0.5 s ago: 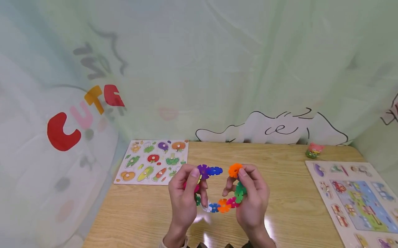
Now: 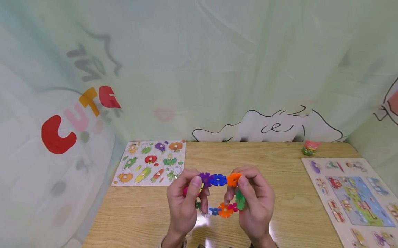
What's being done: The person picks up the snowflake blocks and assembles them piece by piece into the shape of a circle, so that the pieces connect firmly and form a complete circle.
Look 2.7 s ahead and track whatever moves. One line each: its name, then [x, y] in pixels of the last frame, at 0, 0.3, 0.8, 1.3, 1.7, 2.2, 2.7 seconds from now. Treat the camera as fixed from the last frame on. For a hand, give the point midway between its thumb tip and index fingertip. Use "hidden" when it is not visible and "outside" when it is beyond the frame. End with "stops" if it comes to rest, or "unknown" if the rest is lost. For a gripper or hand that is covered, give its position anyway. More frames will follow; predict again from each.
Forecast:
ring of colorful snowflake blocks: [218, 195] [217, 197] [215, 194] [220, 176] [229, 173] stops
left hand: [213, 180] [213, 181] [211, 175] [207, 162] [228, 170] [230, 179] [230, 177]
right hand: [247, 178] [244, 181] [239, 178] [245, 162] [253, 162] stops

